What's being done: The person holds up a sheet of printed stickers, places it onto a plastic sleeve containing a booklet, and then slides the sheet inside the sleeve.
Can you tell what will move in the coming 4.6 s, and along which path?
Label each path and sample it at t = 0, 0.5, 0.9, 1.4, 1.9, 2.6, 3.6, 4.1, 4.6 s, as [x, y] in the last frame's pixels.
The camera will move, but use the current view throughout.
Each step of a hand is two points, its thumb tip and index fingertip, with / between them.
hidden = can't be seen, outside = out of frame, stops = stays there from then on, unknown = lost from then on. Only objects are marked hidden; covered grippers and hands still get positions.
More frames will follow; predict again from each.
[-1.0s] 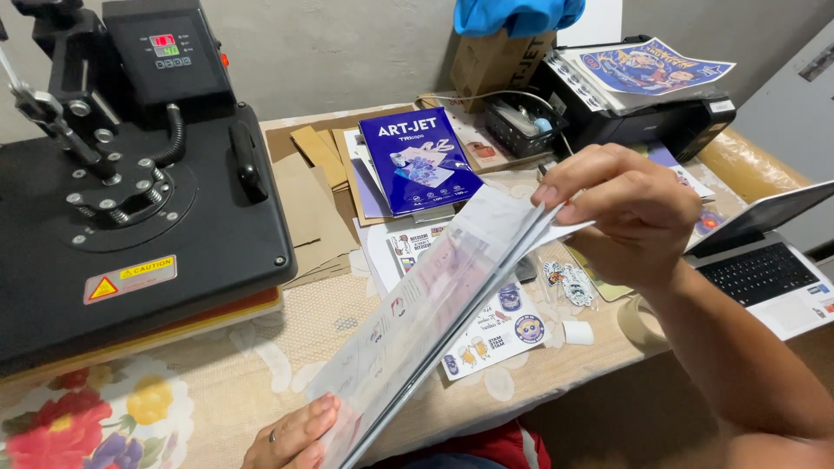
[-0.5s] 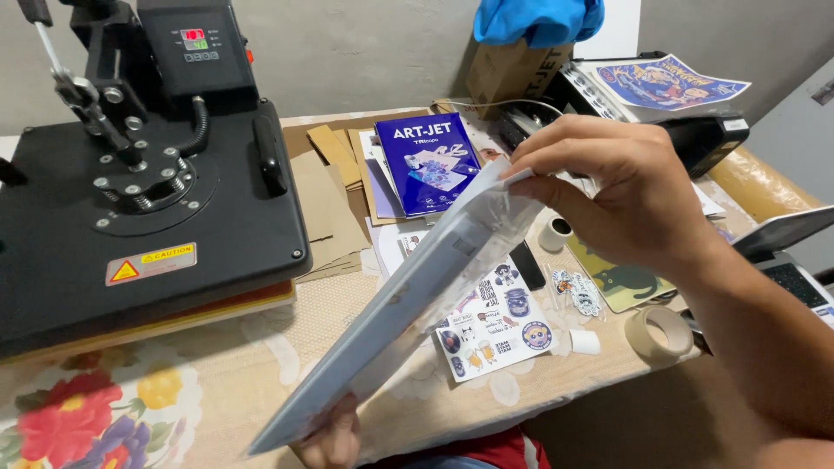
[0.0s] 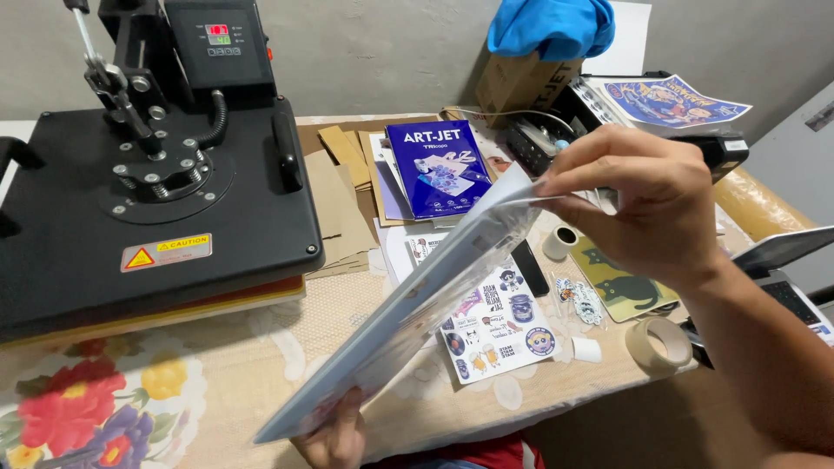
clear plastic sleeve with light blue paper pack: [404, 310] [392, 308] [400, 270] [397, 290] [244, 368] outside [401, 280] [494, 304] [408, 336]
glossy white sheet: [519, 198] [514, 198] [481, 182] [508, 169] [513, 162] [445, 301] [485, 337] stops
left hand: [357, 390]/[310, 370] [324, 383]/[284, 385] [331, 366]/[308, 327] [323, 371]/[304, 331] [177, 456]/[161, 443] outside [306, 373]/[306, 326] [368, 379]/[361, 348] [341, 386]/[327, 373]
right hand: [536, 208]/[546, 196] [551, 232]/[533, 221] [548, 197]/[529, 196] [603, 165]/[598, 140] [671, 55]/[661, 40] [490, 262]/[505, 251] [540, 323]/[499, 262] [567, 300]/[574, 256] [482, 320]/[517, 272]

